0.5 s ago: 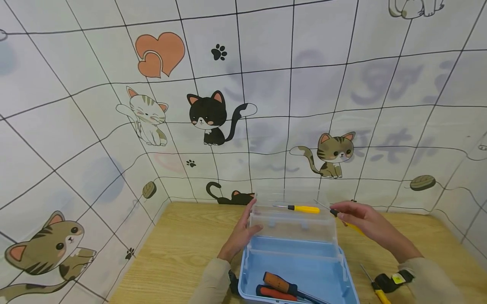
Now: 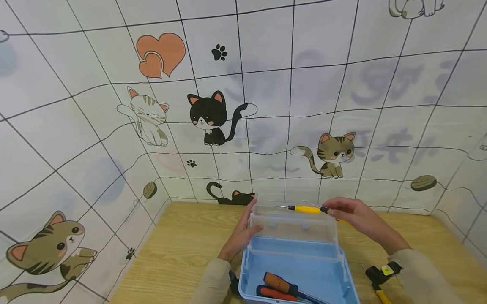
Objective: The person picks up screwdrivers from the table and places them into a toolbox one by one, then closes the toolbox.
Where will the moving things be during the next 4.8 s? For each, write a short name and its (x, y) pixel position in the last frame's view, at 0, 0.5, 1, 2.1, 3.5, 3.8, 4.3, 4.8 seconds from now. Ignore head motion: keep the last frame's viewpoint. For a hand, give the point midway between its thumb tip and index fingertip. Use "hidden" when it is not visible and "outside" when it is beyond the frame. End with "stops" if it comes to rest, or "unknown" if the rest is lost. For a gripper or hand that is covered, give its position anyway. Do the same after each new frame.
yellow screwdriver with black collar: (331, 213) (322, 209) (313, 208) (301, 212) (297, 215) stops
right hand: (329, 209) (322, 207) (312, 207) (299, 211) stops

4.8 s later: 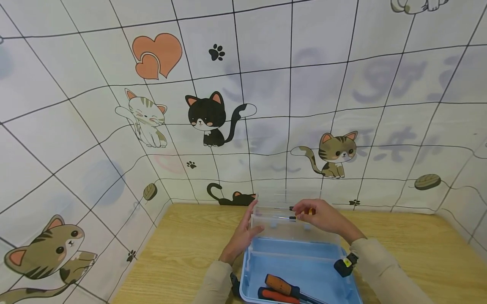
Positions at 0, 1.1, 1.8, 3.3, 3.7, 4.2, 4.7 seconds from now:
right hand: (299, 215) (310, 210) (320, 210) (349, 224) (354, 232) (360, 245) (369, 257)

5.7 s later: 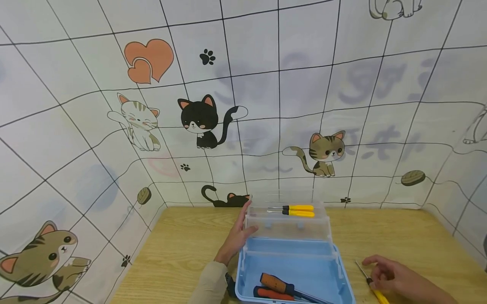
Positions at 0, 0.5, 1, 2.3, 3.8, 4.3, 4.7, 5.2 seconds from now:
yellow screwdriver with black collar: (373, 286) (373, 286) (374, 287) (373, 283) (376, 266) (374, 261) (373, 252) (371, 241)
right hand: (373, 277) (372, 278) (371, 280) (368, 277) (370, 259) (370, 256) (369, 250) (367, 238)

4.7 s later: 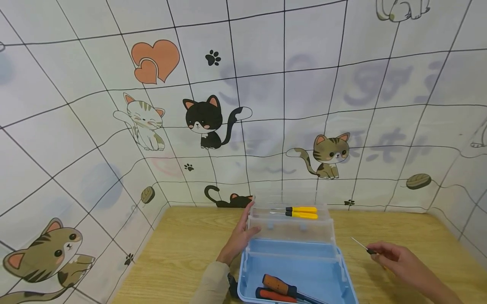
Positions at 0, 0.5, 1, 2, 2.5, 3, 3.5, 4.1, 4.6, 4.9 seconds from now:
yellow screwdriver with black collar: (377, 255) (376, 244) (373, 234) (367, 222) (360, 218) (346, 212) (332, 210) (319, 207) (313, 208) (309, 209)
right hand: (373, 253) (371, 241) (369, 232) (364, 220) (356, 215) (342, 211) (327, 208) (316, 207) (310, 208) (306, 209)

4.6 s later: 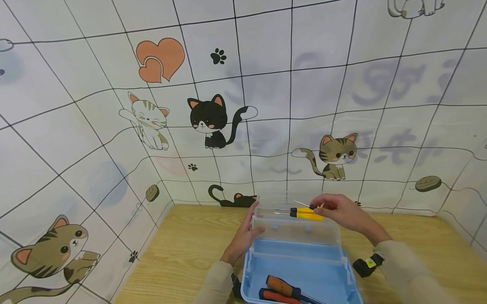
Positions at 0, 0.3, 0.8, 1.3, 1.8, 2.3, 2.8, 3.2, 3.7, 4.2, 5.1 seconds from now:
yellow screwdriver with black collar: (319, 209) (314, 210) (308, 211) (302, 212) (299, 215) (297, 215) stops
right hand: (315, 210) (311, 210) (305, 211) (300, 213) (295, 216) stops

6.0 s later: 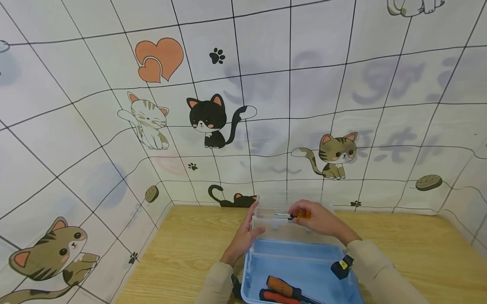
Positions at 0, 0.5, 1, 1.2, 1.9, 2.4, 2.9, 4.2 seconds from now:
left hand: (263, 215) (264, 215) (254, 212) (251, 212) (248, 209) (249, 208) (247, 206) (248, 200)
right hand: (294, 219) (310, 208) (342, 207) (343, 213) (342, 213) (342, 212) (341, 211) (341, 202)

